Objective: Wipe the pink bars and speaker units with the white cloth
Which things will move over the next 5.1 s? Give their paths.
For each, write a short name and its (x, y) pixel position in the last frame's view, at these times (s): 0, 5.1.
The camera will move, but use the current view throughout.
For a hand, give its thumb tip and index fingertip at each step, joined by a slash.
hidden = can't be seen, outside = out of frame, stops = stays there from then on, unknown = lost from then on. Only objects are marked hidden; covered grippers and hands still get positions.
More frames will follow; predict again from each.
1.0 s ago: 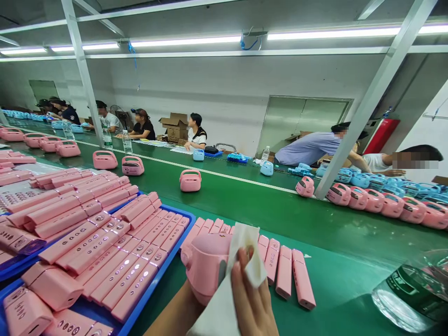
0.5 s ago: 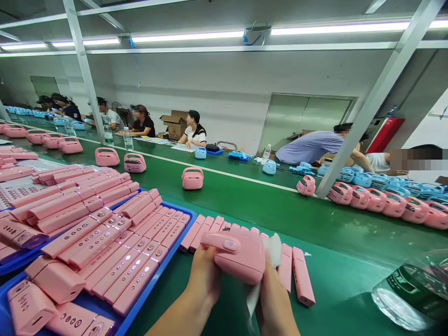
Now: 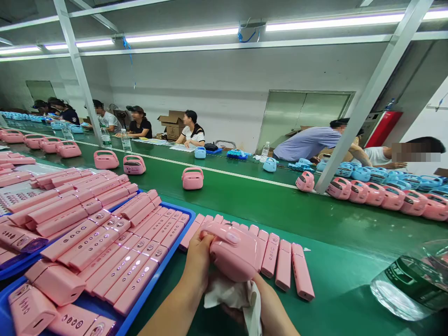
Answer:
pink speaker with handle: (232, 250) (319, 199)

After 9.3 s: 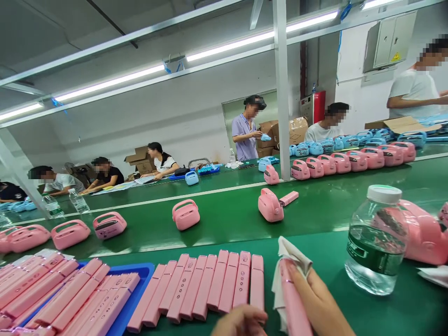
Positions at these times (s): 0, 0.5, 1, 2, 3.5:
white cloth: (288, 271) (292, 268) (294, 266) outside outside
pink speaker with handle: (186, 216) (188, 214) (179, 238) outside outside
pink bar with buttons: (295, 301) (274, 287) stops

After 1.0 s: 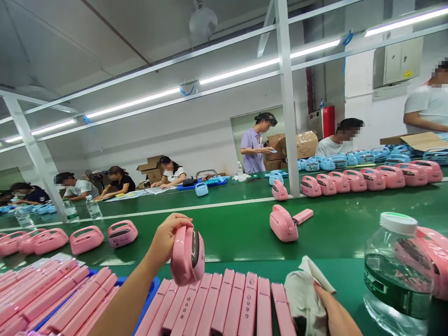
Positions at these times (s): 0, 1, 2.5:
white cloth: (307, 297) outside outside
pink speaker with handle: (188, 255) outside outside
left hand: (186, 230)/(193, 230) outside/(213, 335) outside
right hand: (314, 285)/(304, 287) outside outside

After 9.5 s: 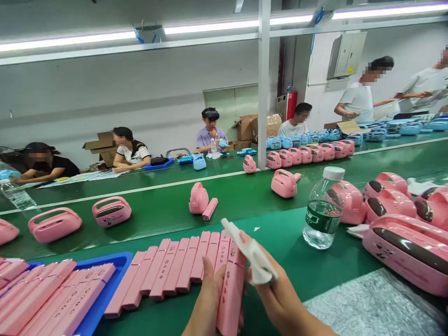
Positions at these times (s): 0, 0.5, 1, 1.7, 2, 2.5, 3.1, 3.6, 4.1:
white cloth: (252, 254) (253, 252) (252, 271) (257, 258) (230, 299) (259, 256) (248, 264) (237, 288) (267, 265)
pink bar with buttons: (232, 287) (213, 284) (230, 287) (228, 288) (230, 265) (229, 291) (216, 298) (220, 303) (206, 286)
left hand: (211, 254)/(245, 270) (202, 253)/(229, 280) (226, 261)/(242, 273) (226, 258)/(243, 278) (227, 257)/(240, 265) (225, 258)/(243, 273) (215, 255)/(232, 281) (211, 252)/(238, 276) (208, 311)/(210, 262)
right hand: (250, 268)/(243, 237) (252, 260)/(244, 243) (248, 291)/(237, 255) (255, 265)/(240, 245) (243, 315)/(219, 291) (258, 255)/(245, 250) (252, 264)/(238, 244) (239, 299)/(227, 268) (271, 254)/(263, 272)

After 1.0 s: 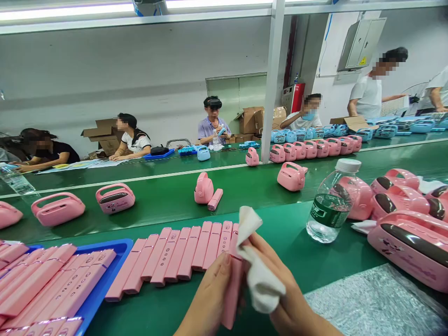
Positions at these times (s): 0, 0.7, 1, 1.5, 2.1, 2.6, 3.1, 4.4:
white cloth: (258, 263) (263, 250) (233, 289) (265, 248) (253, 256) (242, 279) (274, 258) (266, 267)
pink bar with buttons: (234, 278) (231, 279) (233, 256) (232, 282) (219, 288) (223, 293) (209, 276) (197, 312)
left hand: (230, 251)/(246, 265) (229, 248)/(247, 269) (231, 248)/(243, 256) (229, 248)/(247, 264) (217, 245)/(236, 272) (214, 242)/(242, 267) (212, 302)/(213, 252) (198, 265)/(190, 303)
right hand: (254, 283)/(242, 246) (260, 256)/(245, 236) (247, 306)/(223, 281) (264, 247)/(249, 241) (258, 255)/(243, 235) (243, 290)/(231, 259) (279, 247)/(268, 264) (263, 251)/(268, 272)

